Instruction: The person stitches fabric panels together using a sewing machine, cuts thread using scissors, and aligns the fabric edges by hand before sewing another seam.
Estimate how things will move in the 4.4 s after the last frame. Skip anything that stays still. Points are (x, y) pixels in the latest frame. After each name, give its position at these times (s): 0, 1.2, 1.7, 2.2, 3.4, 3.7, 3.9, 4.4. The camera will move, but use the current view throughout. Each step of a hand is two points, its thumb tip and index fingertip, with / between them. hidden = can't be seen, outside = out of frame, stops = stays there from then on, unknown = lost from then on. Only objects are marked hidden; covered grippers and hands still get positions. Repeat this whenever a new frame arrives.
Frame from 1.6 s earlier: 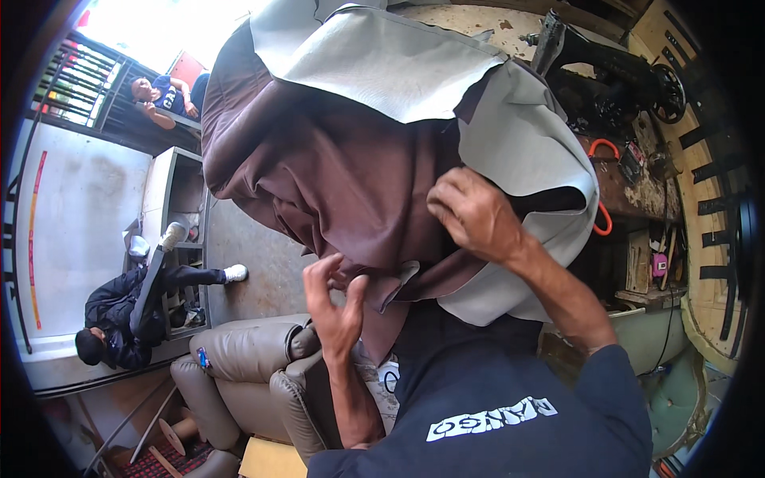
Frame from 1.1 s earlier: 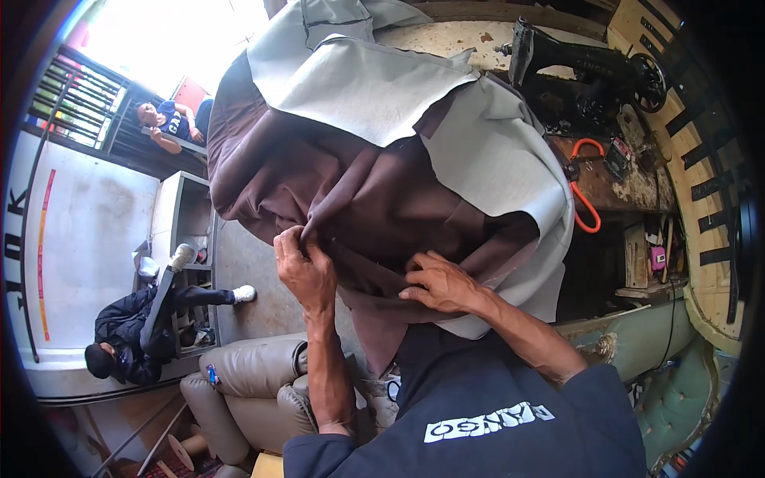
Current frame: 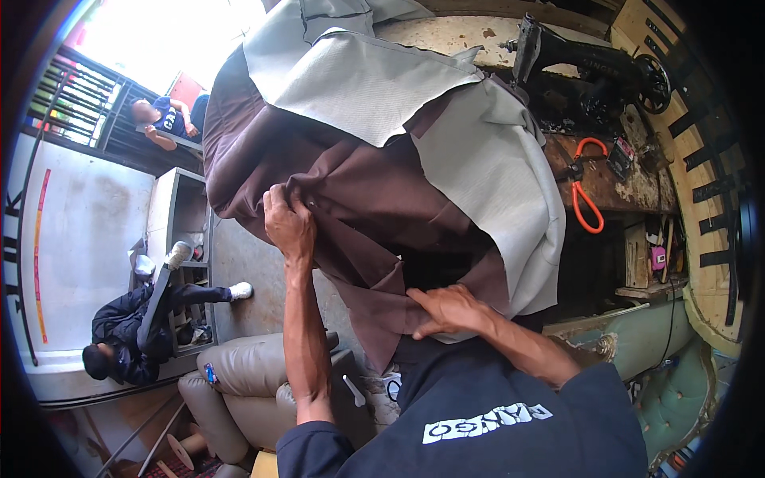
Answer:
brown and grey upholstery cover: (382, 185) (375, 179) (385, 175) (371, 173) (265, 155) (299, 179) (320, 193) (355, 194)
left hand: (292, 186)/(286, 186) (354, 290)/(349, 275) (366, 273)/(368, 262) (440, 311)/(438, 281) (125, 87)/(151, 72) (68, 187)/(94, 171) (146, 280)/(160, 276) (387, 307)/(379, 292)
right hand: (417, 333)/(414, 296) (412, 319)/(402, 296) (552, 235)/(575, 211) (507, 264)/(506, 213) (314, 254)/(318, 237) (505, 180)/(495, 174) (506, 161)/(497, 157) (487, 201)/(484, 199)

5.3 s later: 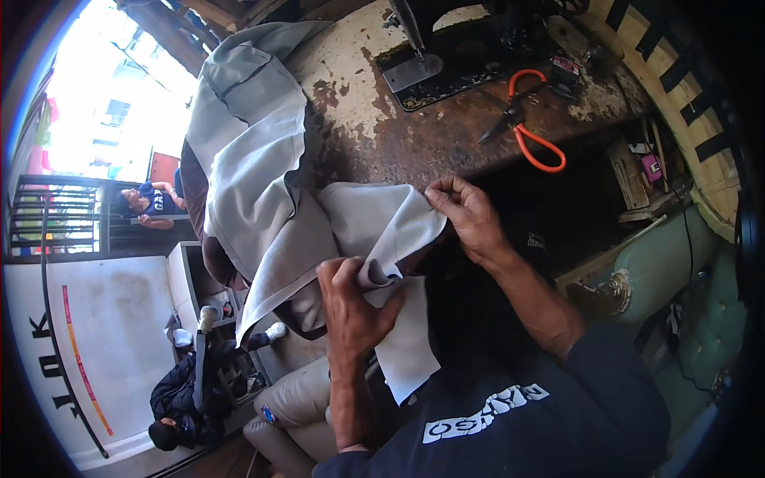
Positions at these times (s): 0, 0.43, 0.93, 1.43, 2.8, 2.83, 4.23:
brown and grey upholstery cover: (299, 227) (295, 224) (289, 230) (282, 224) (329, 176) (332, 179) (359, 176)
left hand: (379, 274)/(360, 263) (289, 341)/(285, 327) (329, 432)/(338, 386) (356, 238)/(371, 226) (235, 12)/(238, 23) (248, 19)/(247, 29) (382, 110)/(374, 105)
right hand: (429, 192)/(427, 191) (417, 241)/(407, 216) (404, 263)/(401, 250) (390, 249)/(385, 248) (462, 149)/(460, 127) (467, 152)/(468, 130) (454, 275)/(451, 254)

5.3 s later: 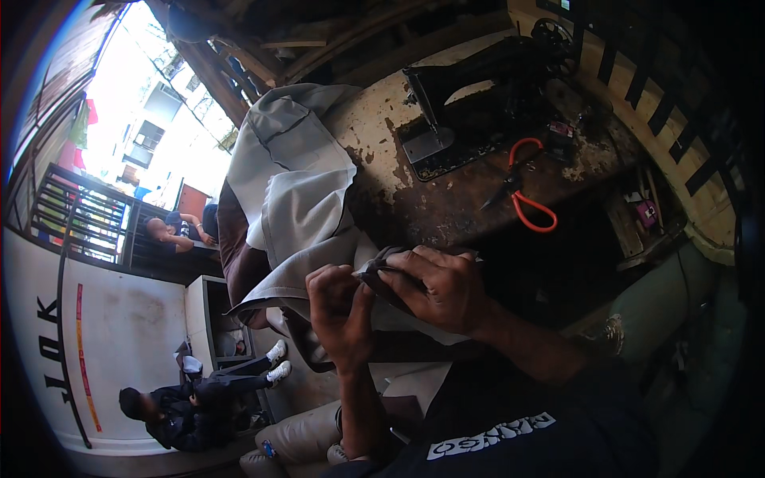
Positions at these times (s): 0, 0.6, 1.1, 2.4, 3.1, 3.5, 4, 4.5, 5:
brown and grey upholstery cover: (305, 239) (307, 243) (385, 261) (364, 251) (339, 255) (321, 271) (368, 257) (365, 259) (361, 254)
left hand: (369, 287)/(345, 268) (379, 273)/(378, 252) (372, 205)/(364, 193) (321, 182)/(318, 178) (256, 168)/(258, 166) (211, 181)/(210, 174) (292, 182)/(292, 176) (294, 200)/(293, 193) (289, 207)/(288, 201)
right hand: (388, 281)/(390, 261) (398, 287)/(392, 258) (484, 286)/(483, 257) (470, 340)/(471, 319) (438, 373)/(431, 346) (477, 391)/(474, 379) (521, 304)/(524, 278) (454, 277)/(461, 258) (447, 255)/(451, 217)

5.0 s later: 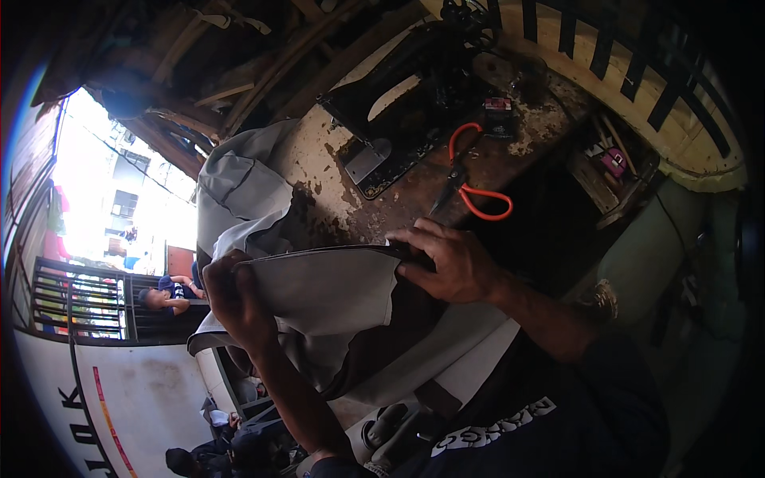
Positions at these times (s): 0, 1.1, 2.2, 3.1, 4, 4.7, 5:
brown and grey upholstery cover: (317, 293) (317, 297) (320, 285) (252, 283) (240, 284) (314, 289) (322, 285)
left hand: (243, 267)/(240, 261) (243, 265)/(241, 259) (272, 244)/(269, 239) (311, 244)/(301, 228) (318, 259)/(304, 234) (300, 245)/(301, 241) (284, 252)/(286, 247)
right hand: (402, 270)/(397, 232) (403, 271)/(405, 254) (421, 269)/(424, 266) (340, 255)/(338, 226) (334, 262)/(331, 246) (362, 268)/(363, 252) (415, 273)/(417, 260)

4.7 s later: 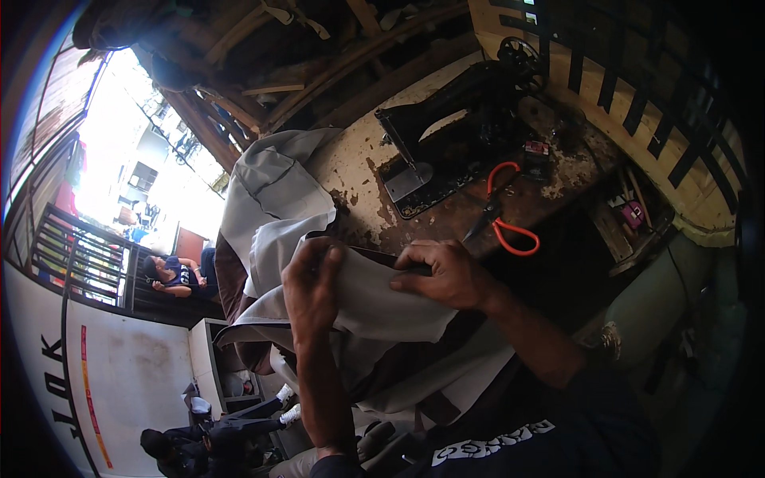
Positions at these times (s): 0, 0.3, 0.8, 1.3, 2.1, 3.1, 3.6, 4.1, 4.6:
left hand: (342, 248)/(341, 245) (323, 252)/(324, 248) (315, 269)/(316, 262) (307, 264)/(311, 260) (320, 250)/(323, 249) (413, 217)/(410, 213) (418, 223)/(415, 216) (418, 222)/(410, 214) (413, 226)/(414, 219)
right hand: (397, 280)/(399, 266) (443, 294)/(445, 282) (443, 300)/(444, 280) (453, 314)/(448, 290) (449, 302)/(448, 288) (477, 290)/(482, 296) (477, 302)/(482, 309) stops

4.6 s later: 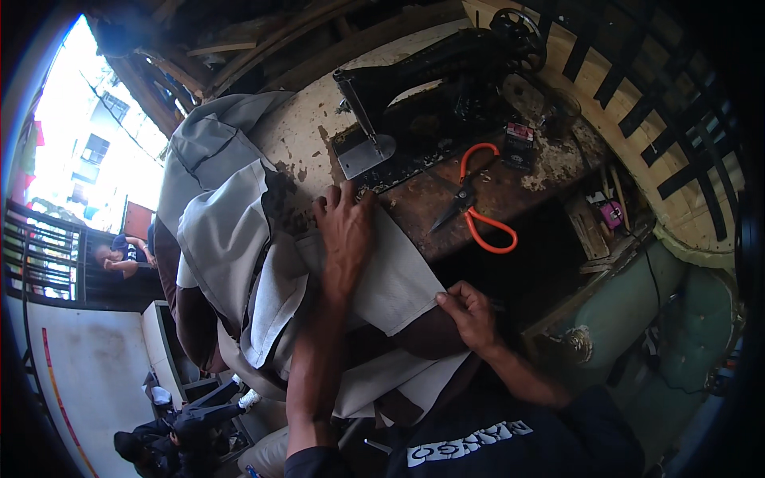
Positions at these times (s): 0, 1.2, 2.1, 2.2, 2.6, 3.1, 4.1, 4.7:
brown and grey upholstery cover: (287, 275) (307, 214) (302, 199) (302, 199) (302, 200) (297, 202) (294, 203) (290, 201)
orange-handled scissors: (465, 198) (465, 198) (465, 198) (465, 198) (465, 198) (465, 198) (488, 158) (478, 152)
left hand: (368, 208)/(369, 200) (411, 176)/(423, 158) (389, 189)/(395, 171) (389, 190)/(395, 173) (392, 196)/(396, 177) (385, 190)/(392, 173) (380, 190)/(384, 174) (375, 188)/(381, 170)
right hand: (439, 296)/(444, 303) (463, 259)/(470, 267) (440, 267)/(453, 276) (439, 268)/(452, 277) (438, 270)/(451, 276) (436, 277)/(447, 285) (440, 175)/(441, 157) (388, 166)/(391, 174)

